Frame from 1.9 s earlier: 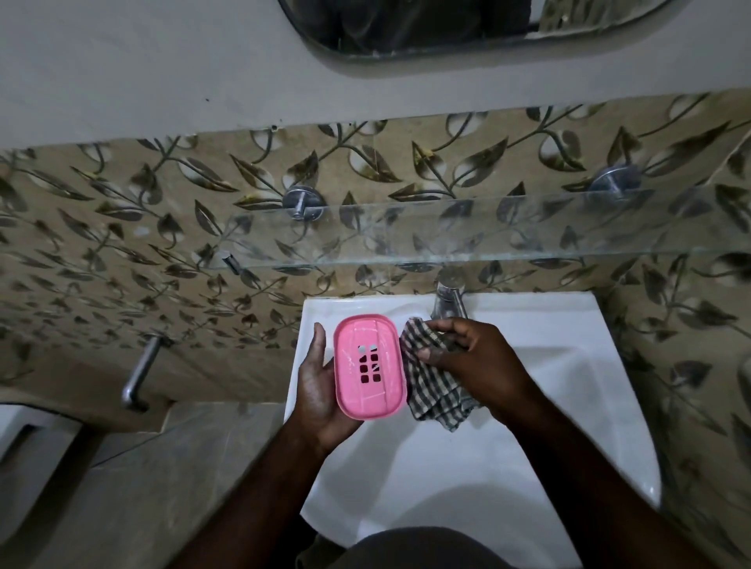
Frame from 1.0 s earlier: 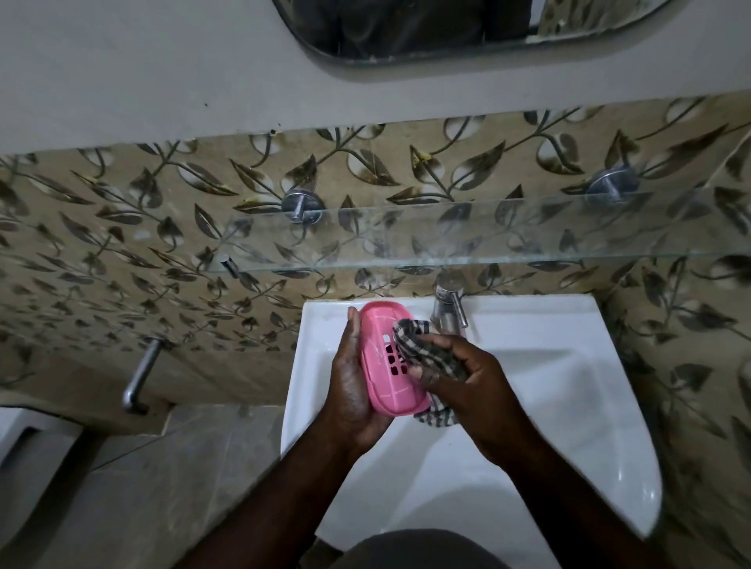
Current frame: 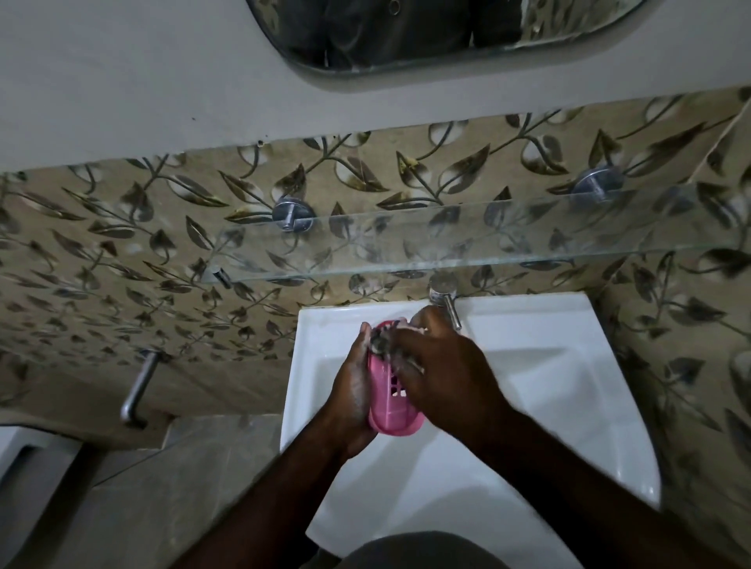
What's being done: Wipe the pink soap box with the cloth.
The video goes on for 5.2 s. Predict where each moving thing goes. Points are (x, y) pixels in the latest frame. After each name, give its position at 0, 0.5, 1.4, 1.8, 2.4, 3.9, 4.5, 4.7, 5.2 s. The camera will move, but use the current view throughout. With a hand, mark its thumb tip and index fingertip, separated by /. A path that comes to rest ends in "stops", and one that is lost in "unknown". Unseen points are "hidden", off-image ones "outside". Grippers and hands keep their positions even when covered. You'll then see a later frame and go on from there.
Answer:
pink soap box: (395, 379) (385, 368) (389, 367) (391, 359) (394, 350) (389, 364) (388, 366) (396, 360) (389, 362)
checkered cloth: (395, 346) (388, 377) (396, 345) (405, 313) (420, 310) (420, 342) (415, 367) (423, 327) (423, 325)
left hand: (371, 325)/(416, 335) (362, 314)/(407, 327) (366, 313)/(411, 333) (366, 306)/(408, 318) (375, 303)/(412, 310) (371, 312)/(402, 329) (377, 313)/(395, 329) (382, 307)/(409, 325) (386, 316)/(405, 323)
right hand: (390, 354)/(378, 339) (379, 391)/(374, 375) (385, 344)/(379, 324) (386, 308)/(390, 294) (400, 307)/(402, 291) (407, 339)/(407, 327) (404, 360)/(407, 351) (404, 319)/(412, 315) (406, 318)/(418, 326)

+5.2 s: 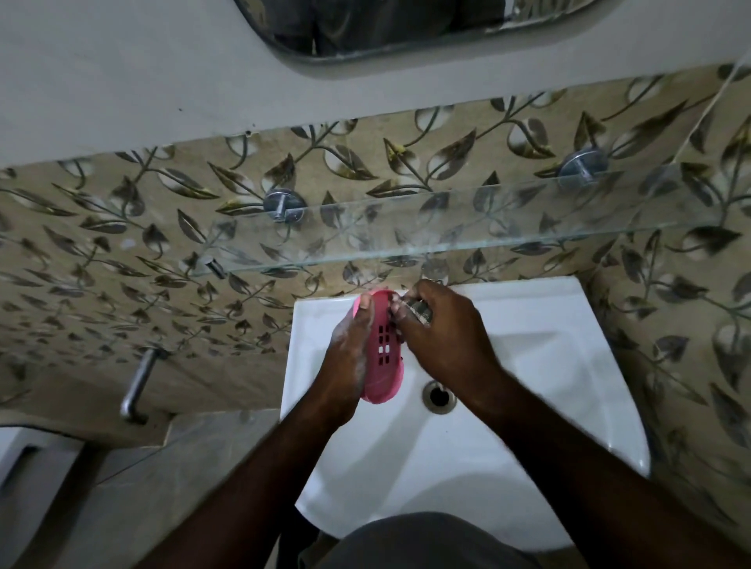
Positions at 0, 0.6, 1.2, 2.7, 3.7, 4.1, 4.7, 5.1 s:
pink soap box: (381, 346) (371, 331) (374, 332) (373, 336) (372, 347) (376, 344) (368, 340) (361, 336)
checkered cloth: (414, 309) (409, 342) (398, 376) (383, 332) (372, 319) (379, 318) (368, 388) (379, 386)
left hand: (376, 300)/(397, 308) (361, 288)/(381, 286) (352, 275)/(386, 297) (356, 278)/(406, 295) (347, 291)/(396, 307) (357, 293)/(398, 307) (342, 296)/(396, 320) (331, 296)/(385, 313)
right hand: (397, 302)/(409, 310) (389, 339)/(396, 347) (372, 380)/(375, 380) (370, 287)/(365, 292) (350, 316)/(360, 304) (363, 320)/(363, 299) (369, 395)/(350, 375) (374, 395)/(360, 372)

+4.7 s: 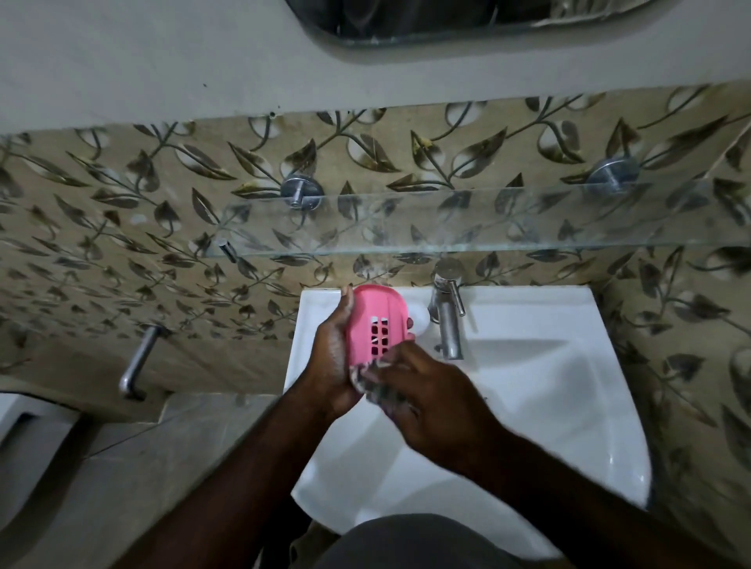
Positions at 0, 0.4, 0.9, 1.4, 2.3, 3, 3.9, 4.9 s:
pink soap box: (379, 337) (372, 332) (380, 340) (395, 341) (386, 341) (396, 341) (393, 345) (349, 341)
checkered cloth: (378, 386) (389, 385) (383, 385) (410, 309) (406, 293) (421, 300) (439, 342) (408, 348)
left hand: (356, 290)/(408, 319) (345, 289)/(396, 310) (357, 292)/(401, 320) (371, 292)/(408, 306) (360, 289)/(396, 304) (375, 287)/(406, 307) (404, 322)/(415, 314) (355, 342)/(358, 330)
right hand: (379, 393)/(360, 371) (383, 393)/(370, 369) (386, 384)/(375, 370) (407, 309)/(407, 293) (398, 291)/(401, 274) (412, 296)/(419, 284) (427, 312)/(431, 312) (383, 324)/(387, 307)

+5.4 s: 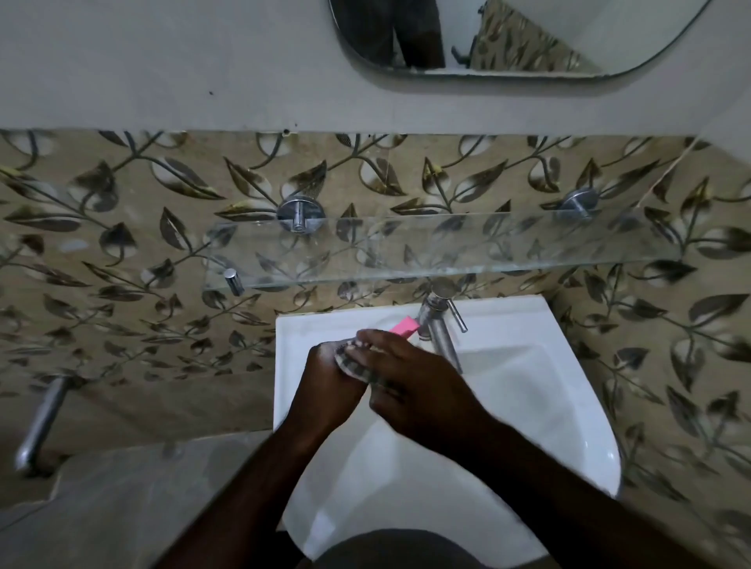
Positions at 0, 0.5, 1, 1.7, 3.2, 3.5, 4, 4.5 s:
pink soap box: (393, 337) (384, 330) (369, 345) (368, 353) hidden (373, 348) (395, 326) (373, 352)
checkered cloth: (358, 366) (362, 360) (390, 339) (385, 342) (379, 355) (393, 330) (373, 348) (396, 338)
left hand: (368, 356)/(375, 369) (364, 355)/(367, 367) (373, 350)/(380, 348) (376, 354)/(384, 345) (377, 358)/(392, 364) (384, 346)/(377, 369) (373, 349)/(377, 369) (379, 347)/(382, 365)
right hand: (376, 390)/(348, 347) (372, 381)/(350, 335) (398, 354)/(380, 318) (396, 363)/(375, 327) (369, 361)/(365, 333) (383, 329)/(378, 331) (366, 352)/(359, 322) (382, 337)/(374, 332)

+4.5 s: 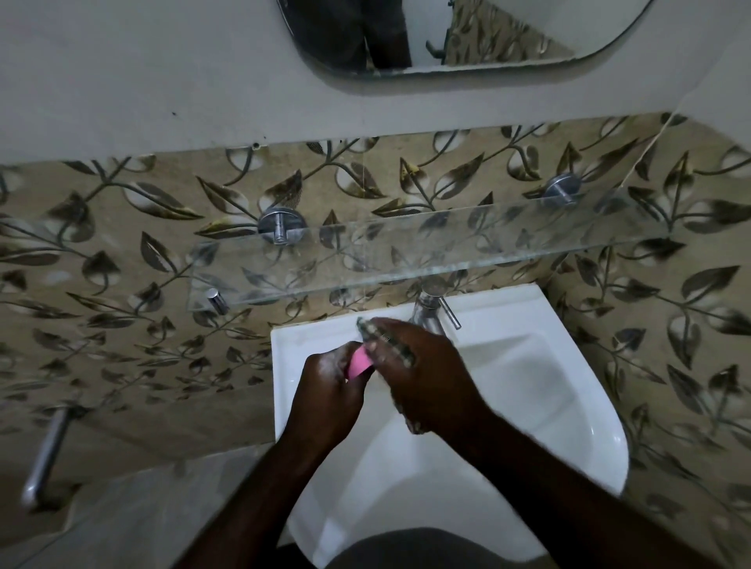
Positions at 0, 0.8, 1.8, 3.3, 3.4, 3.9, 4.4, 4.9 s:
pink soap box: (365, 359) (390, 343) (365, 345) (380, 372) (382, 378) (402, 394) (428, 404) (418, 403)
checkered cloth: (386, 343) (375, 347) (399, 331) (443, 411) (439, 413) (442, 377) (429, 363) (488, 476)
left hand: (371, 353)/(375, 371) (372, 356)/(383, 360) (369, 356)/(370, 352) (374, 353)/(353, 321) (385, 355)/(362, 322) (378, 359)/(425, 359) (396, 356)/(443, 360) (391, 368)/(432, 380)
right hand: (371, 343)/(364, 338) (363, 347)/(355, 344) (382, 325)/(371, 326) (409, 352)/(399, 374) (405, 354)/(395, 363) (425, 367)/(411, 347) (441, 383)/(421, 371) (444, 442)/(437, 450)

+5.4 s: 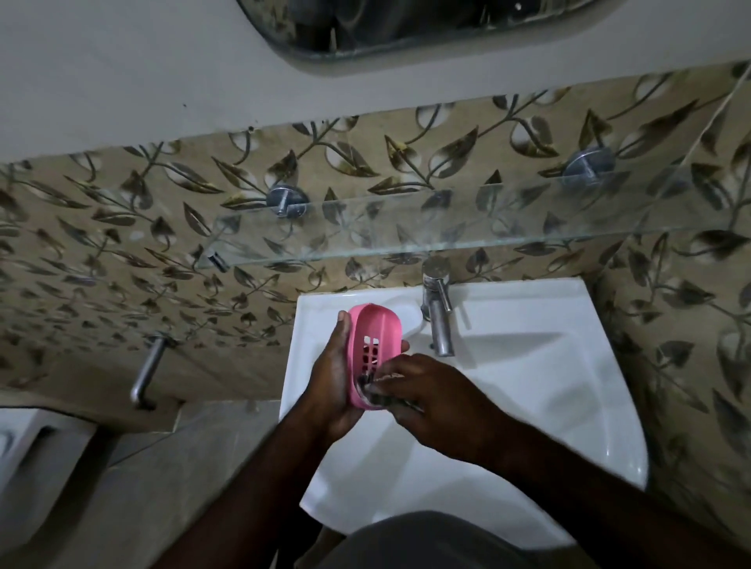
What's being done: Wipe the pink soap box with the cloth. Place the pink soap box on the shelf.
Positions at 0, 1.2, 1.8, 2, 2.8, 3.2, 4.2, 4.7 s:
pink soap box: (373, 354) (408, 344) (411, 334) (408, 332) (396, 334) (389, 335) (378, 234) (424, 215)
checkered cloth: (387, 394) (499, 362) (501, 336) (505, 319) (501, 328) (492, 319) (486, 304) (486, 304)
left hand: (345, 310)/(395, 338) (388, 305)/(430, 318) (387, 295)/(432, 308) (382, 295)/(427, 304) (367, 299)/(412, 306) (363, 302)/(402, 305) (309, 235)/(351, 244) (361, 258)/(390, 267)
right hand: (390, 401)/(366, 386) (481, 331)/(483, 332) (520, 315)/(518, 316) (522, 302)/(526, 293) (518, 324)/(516, 306) (512, 319)/(517, 308) (380, 290)/(379, 250) (441, 255)/(441, 250)

